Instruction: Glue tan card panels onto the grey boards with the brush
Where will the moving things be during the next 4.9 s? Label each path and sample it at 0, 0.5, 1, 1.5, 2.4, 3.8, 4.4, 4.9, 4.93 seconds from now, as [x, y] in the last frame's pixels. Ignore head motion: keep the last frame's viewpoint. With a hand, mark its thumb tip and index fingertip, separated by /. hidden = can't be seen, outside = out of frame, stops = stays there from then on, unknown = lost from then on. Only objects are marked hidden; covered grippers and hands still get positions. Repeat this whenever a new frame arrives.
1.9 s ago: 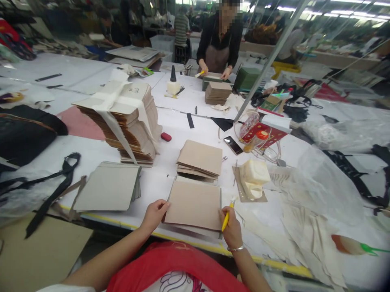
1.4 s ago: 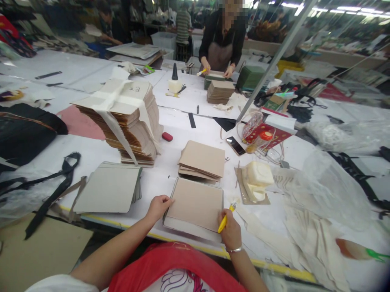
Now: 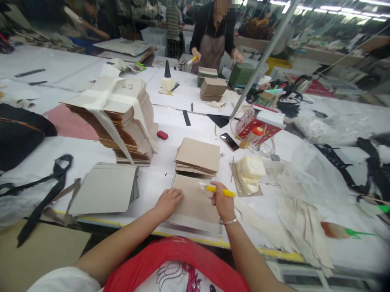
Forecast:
yellow glue brush: [219, 191] [242, 200] [231, 205] [250, 216] [226, 196] [202, 189] [251, 215] [259, 210] [259, 209]
white fabric strip: [256, 221] [256, 221] [256, 221] [267, 228] [196, 190] [190, 183] [197, 184] hidden hidden
grey board: [104, 190] [104, 190] [104, 190] [104, 190] [104, 190] [104, 190] [99, 203] [191, 203] [192, 204]
left hand: [177, 201]/[184, 196] [174, 203]/[184, 198] [176, 204]/[185, 198] [192, 206]/[196, 193] [180, 191]/[178, 192] [156, 184]/[157, 177] [115, 213]/[126, 204] [211, 238]/[215, 232] [210, 240]/[214, 232]
right hand: [216, 185]/[211, 183] [237, 194]/[234, 194] [231, 206]/[228, 203] [240, 211]/[243, 209] [217, 191]/[223, 190] [201, 194]/[196, 190] [251, 217]/[246, 211] [253, 205]/[254, 200] [253, 203]/[254, 197]

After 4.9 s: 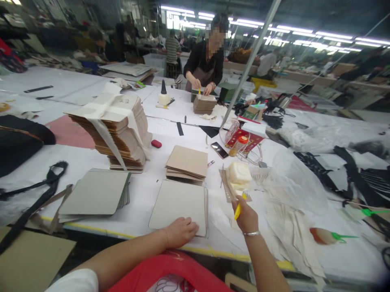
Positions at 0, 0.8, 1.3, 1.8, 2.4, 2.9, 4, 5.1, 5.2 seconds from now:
yellow glue brush: [239, 208] [193, 143] [207, 177] [212, 188] [208, 219] [206, 215] [194, 191] [197, 207] [197, 207]
grey board: [179, 206] [177, 226] stops
tan card panel: [187, 160] [187, 160] [188, 160] [191, 154] [180, 203] [180, 201] stops
left hand: [193, 239]/[197, 232] [191, 171]/[193, 166] [191, 172]/[191, 167] [182, 166]/[182, 162] [156, 204]/[155, 210] [156, 203]/[152, 210] [166, 209]/[172, 206] [160, 197]/[158, 195] [161, 199]/[162, 191]
right hand: [233, 202]/[235, 197] [189, 141]/[189, 145] [204, 175]/[202, 172] [208, 184]/[209, 183] [204, 214]/[204, 214] [202, 212]/[202, 210] [189, 187]/[188, 183] [194, 208]/[192, 203] [192, 207]/[192, 201]

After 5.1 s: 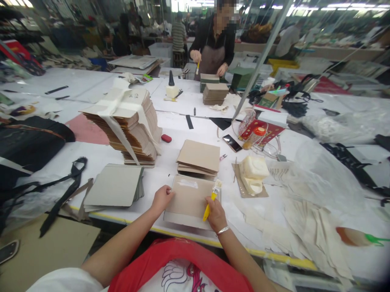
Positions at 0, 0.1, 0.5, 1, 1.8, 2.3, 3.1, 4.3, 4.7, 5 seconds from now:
yellow glue brush: [210, 204] [210, 204] [227, 191] [244, 208] [223, 204] [219, 185] [217, 185] [262, 196] [222, 160] [195, 145]
tan card panel: [190, 197] [190, 197] [197, 200] [193, 200] [193, 200] [193, 200] [193, 200] hidden hidden hidden
white fabric strip: [261, 221] [261, 221] [261, 221] [261, 221] [201, 197] [196, 184] [195, 183] hidden hidden hidden
grey board: [113, 185] [113, 185] [113, 185] [113, 185] [113, 185] [113, 185] [113, 185] [185, 196] [191, 202] [192, 206]
left hand: [173, 193]/[171, 190] [174, 195]/[174, 187] [178, 199]/[182, 196] [168, 187]/[168, 186] [189, 192]/[187, 191] [179, 180]/[176, 184] [177, 179]/[173, 183] [204, 218]/[210, 212] [219, 211]/[218, 192] [208, 176]/[209, 165]
right hand: [207, 204]/[205, 199] [206, 204]/[205, 197] [221, 184]/[218, 185] [242, 209]/[242, 206] [216, 204]/[218, 201] [212, 185]/[216, 183] [212, 185]/[216, 181] [257, 188]/[253, 186] [217, 158]/[214, 158] [192, 142]/[192, 145]

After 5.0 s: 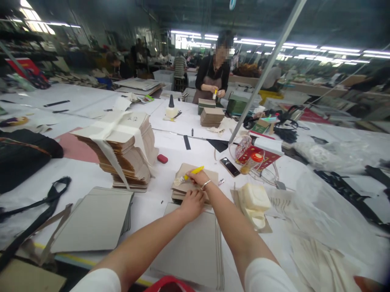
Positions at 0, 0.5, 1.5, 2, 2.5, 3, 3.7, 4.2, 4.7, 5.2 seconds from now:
yellow glue brush: [193, 173] [233, 174] [223, 220] [234, 243] [224, 253] [223, 253] [222, 252] [220, 251] [218, 248] [187, 215]
tan card panel: [195, 179] [195, 179] [194, 184] [195, 202] [182, 233] [186, 235] [185, 234] [185, 235] stops
left hand: [206, 208]/[207, 195] [204, 199]/[204, 192] [197, 202]/[198, 202] [189, 229]/[188, 220] [164, 249]/[164, 241] [157, 238]/[155, 238] [159, 237]/[157, 236] [159, 238]/[157, 237] [155, 238]/[157, 228] [165, 248]/[172, 240]
right hand: [189, 169]/[190, 172] [228, 174]/[227, 177] [218, 220]/[215, 216] [226, 236]/[228, 234] [212, 249]/[218, 248] [212, 249]/[219, 250] [215, 249]/[219, 247] [213, 248]/[217, 245] [211, 247]/[216, 244] [185, 210]/[183, 212]

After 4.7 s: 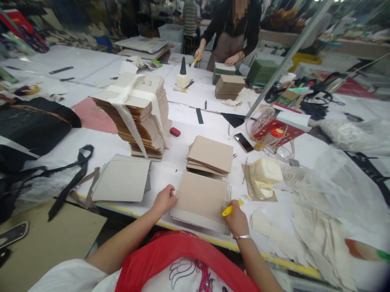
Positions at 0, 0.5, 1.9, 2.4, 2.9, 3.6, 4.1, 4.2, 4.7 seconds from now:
yellow glue brush: [230, 208] [205, 181] [264, 227] [225, 209] [229, 192] [222, 187] [222, 187] [222, 187] [231, 193]
white fabric strip: [268, 227] [268, 227] [225, 213] [205, 202] [205, 188] [203, 181] stops
left hand: [176, 197]/[176, 190] [185, 205]/[190, 200] [217, 226]/[213, 200] [187, 187]/[193, 187] [192, 180]/[192, 184] [186, 174]/[187, 168] [189, 173]/[189, 167] [188, 173]/[188, 167] [172, 174]/[171, 165]
right hand: [224, 207]/[228, 205] [203, 176]/[200, 178] [254, 221]/[255, 217] [218, 205]/[220, 201] [222, 191]/[225, 189] [219, 186]/[220, 183] [221, 187]/[221, 183] [221, 187]/[221, 183] [228, 193]/[228, 185]

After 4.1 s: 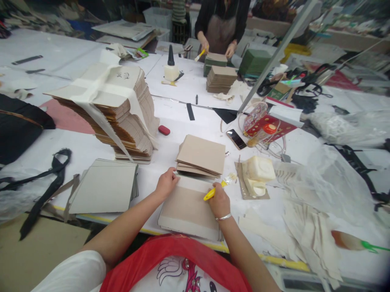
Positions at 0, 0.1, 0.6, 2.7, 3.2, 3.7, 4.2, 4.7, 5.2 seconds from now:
yellow glue brush: [214, 191] [214, 191] [223, 197] [276, 205] [237, 172] [200, 140] [240, 148] [277, 182] [231, 189]
grey board: [104, 187] [104, 187] [104, 187] [192, 204] [192, 211] stops
left hand: [178, 178]/[178, 171] [177, 178]/[177, 171] [159, 180]/[158, 171] [186, 242]/[197, 222] [203, 189]/[208, 180] [208, 169]/[210, 166] [210, 170]/[210, 166] [209, 176]/[208, 170] [193, 166]/[187, 159]
right hand: [212, 191]/[213, 186] [212, 191]/[213, 186] [220, 197]/[220, 189] [273, 202]/[270, 201] unknown

